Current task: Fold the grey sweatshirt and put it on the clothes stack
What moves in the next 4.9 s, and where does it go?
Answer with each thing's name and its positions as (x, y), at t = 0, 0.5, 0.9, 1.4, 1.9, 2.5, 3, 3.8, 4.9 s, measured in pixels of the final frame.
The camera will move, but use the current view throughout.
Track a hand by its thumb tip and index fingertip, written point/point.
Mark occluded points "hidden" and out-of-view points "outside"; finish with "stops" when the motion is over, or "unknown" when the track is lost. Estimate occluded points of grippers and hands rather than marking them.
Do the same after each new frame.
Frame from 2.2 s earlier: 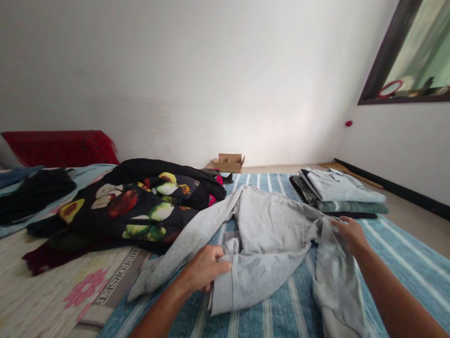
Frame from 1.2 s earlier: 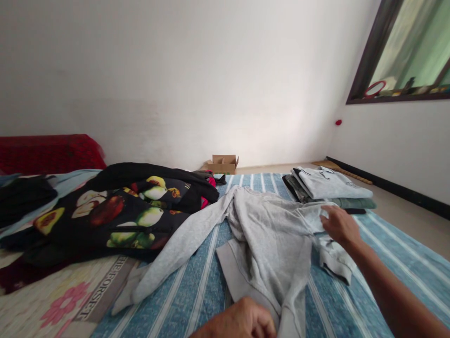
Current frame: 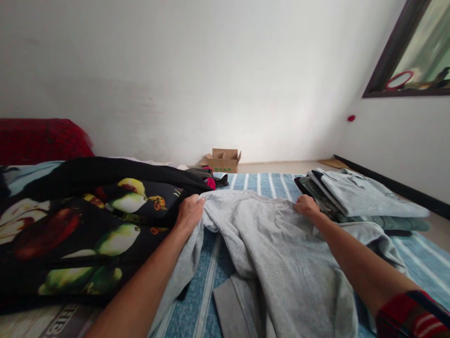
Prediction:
grey sweatshirt: (280, 258) (258, 248) (268, 269) (274, 276) (280, 291) (276, 331) outside (277, 318) (261, 261)
left hand: (203, 199)/(202, 206) (199, 184)/(198, 179) (209, 295)/(211, 302) (222, 300)/(228, 296) outside outside outside (159, 333)/outside (227, 217)/(229, 209)
right hand: (294, 204)/(297, 203) (296, 183)/(296, 182) (306, 317)/(282, 304) outside outside outside outside outside (300, 203)/(302, 202)

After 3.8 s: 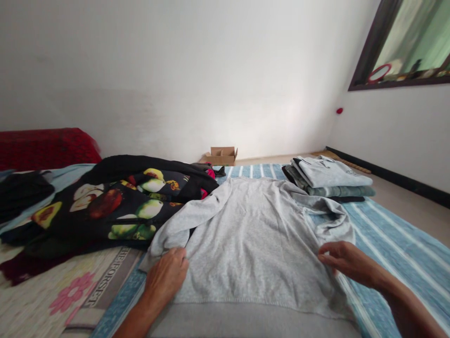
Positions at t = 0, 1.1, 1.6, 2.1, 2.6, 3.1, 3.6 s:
grey sweatshirt: (253, 244) (250, 228) stops
left hand: (181, 260)/(183, 266) (223, 197)/(224, 192) (222, 183)/(222, 182) (217, 176)/(217, 176) (238, 184)/(238, 184) (240, 184)/(235, 180) (237, 185)/(233, 184)
right hand: (319, 257)/(319, 265) (282, 184)/(284, 184) (281, 182)/(285, 182) (274, 181)/(279, 181) (276, 175)/(275, 176) (277, 177)/(277, 179) (274, 184)/(275, 185)

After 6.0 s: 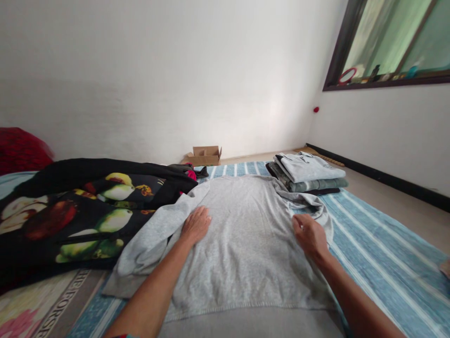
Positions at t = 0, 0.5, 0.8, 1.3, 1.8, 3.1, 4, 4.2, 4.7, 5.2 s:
right hand: (293, 219)/(291, 224) (289, 208)/(291, 209) (291, 208)/(294, 211) (293, 209)/(296, 211) (240, 243)/(240, 229) (265, 243)/(267, 231) (296, 238)/(288, 232) (299, 242)/(289, 232) (316, 243)/(312, 242) (314, 250)/(320, 261)

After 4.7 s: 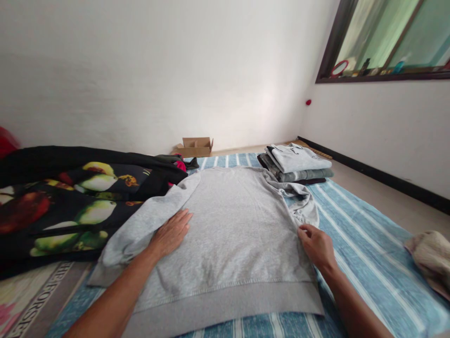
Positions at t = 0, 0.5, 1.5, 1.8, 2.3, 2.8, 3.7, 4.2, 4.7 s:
left hand: (186, 225)/(191, 216) (191, 231)/(192, 218) (196, 252)/(198, 234) (191, 264)/(198, 244) (151, 278)/(154, 266) unknown
right hand: (300, 229)/(297, 228) (298, 236)/(304, 245) (296, 243)/(305, 251) (295, 238)/(298, 237) (184, 271)/(184, 252) (178, 285)/(184, 252) (172, 291)/(175, 250) (175, 282)/(188, 242) (189, 261)/(202, 234)

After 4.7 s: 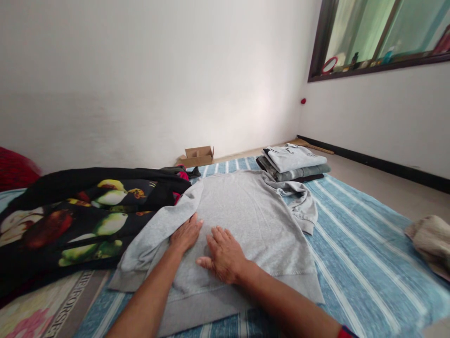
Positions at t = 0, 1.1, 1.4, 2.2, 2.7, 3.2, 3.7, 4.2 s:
left hand: (200, 221)/(196, 214) (271, 238)/(273, 227) (271, 239)/(274, 227) (277, 247)/(273, 228) (286, 227)/(276, 212) (284, 227)/(276, 213) (262, 190)/(272, 200) unknown
right hand: (194, 261)/(206, 236) (297, 242)/(301, 243) (293, 243)/(298, 252) (294, 249)/(294, 255) (298, 235)/(299, 246) (308, 214)/(306, 221) (261, 208)/(258, 212) (291, 239)/(294, 237)

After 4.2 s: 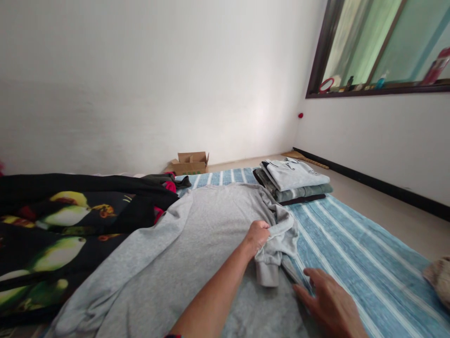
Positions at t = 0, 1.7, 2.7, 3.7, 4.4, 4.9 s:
grey sweatshirt: (218, 261) (206, 254) (203, 256) (199, 270) stops
right hand: (297, 280)/(299, 275) (247, 303)/(234, 296) (252, 307)/(244, 307) (234, 302)/(236, 306) outside/(237, 314) outside/(230, 314)

